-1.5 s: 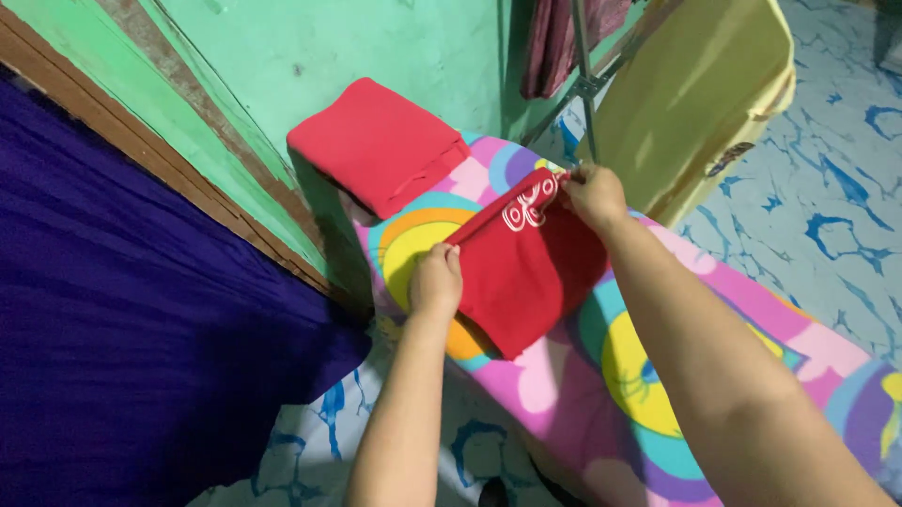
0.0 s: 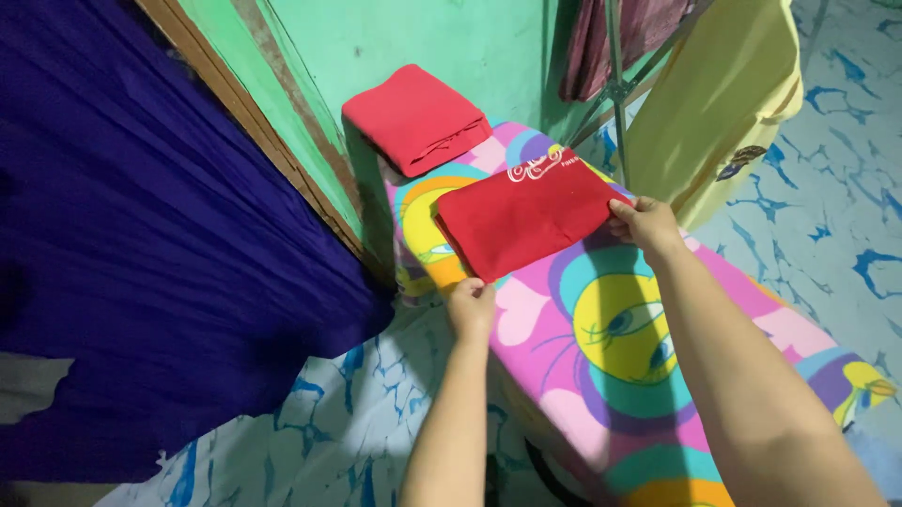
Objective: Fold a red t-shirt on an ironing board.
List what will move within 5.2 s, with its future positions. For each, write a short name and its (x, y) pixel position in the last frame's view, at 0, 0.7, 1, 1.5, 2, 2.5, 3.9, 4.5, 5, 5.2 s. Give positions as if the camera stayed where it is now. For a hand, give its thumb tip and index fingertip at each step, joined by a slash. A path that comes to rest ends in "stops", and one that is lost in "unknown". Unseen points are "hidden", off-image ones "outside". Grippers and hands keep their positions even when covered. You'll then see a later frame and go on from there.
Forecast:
red t-shirt with white print: (530, 215) (532, 235) (534, 234) (534, 242) (524, 244) (515, 245) (447, 229) (348, 131) (361, 86) (367, 86)
left hand: (489, 285)/(484, 285) (465, 288)/(458, 286) (503, 246)/(485, 226) (520, 238)/(509, 211) (505, 230)/(497, 204) (517, 280)/(499, 248) (366, 206)/(369, 163) (311, 103)/(325, 69) (341, 62)/(361, 37) (351, 69)/(371, 40)
right hand: (613, 200)/(613, 211) (617, 245)/(623, 263) (615, 246)/(621, 256) (536, 250)/(546, 217) (526, 227)/(534, 198) (593, 262)/(615, 238) (577, 244)/(566, 186) (468, 173)/(481, 119) (460, 137)/(476, 95) (450, 145)/(476, 109)

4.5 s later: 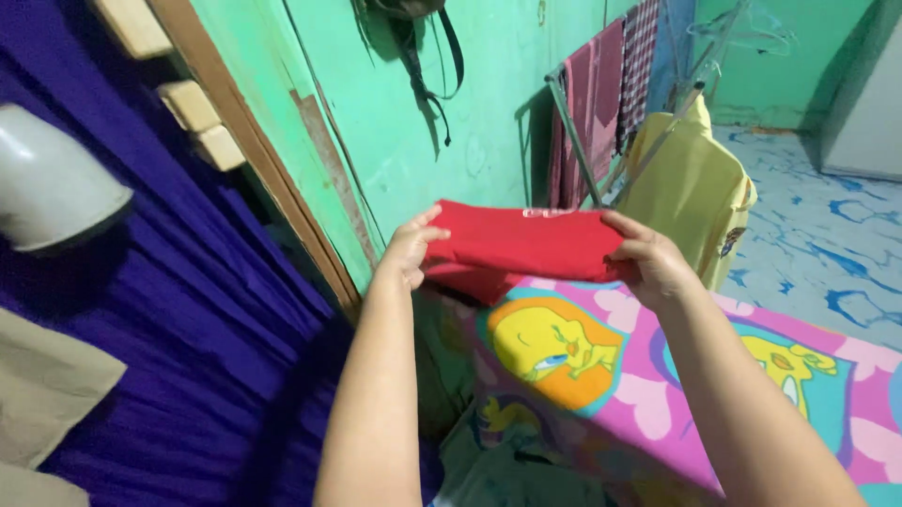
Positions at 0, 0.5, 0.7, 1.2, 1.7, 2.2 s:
red t-shirt with white print: (524, 241) (486, 213) (477, 214) (463, 245) (455, 252) (455, 252)
left hand: (446, 234)/(442, 208) (437, 203)/(441, 184) (436, 208)/(442, 185) (470, 260)/(468, 243) (487, 250)/(492, 233) (469, 258)/(467, 242)
right hand: (615, 254)/(600, 216) (566, 236)/(560, 205) (546, 246)/(552, 217) (515, 280)/(524, 253) (484, 246)/(498, 224) (477, 270)/(498, 256)

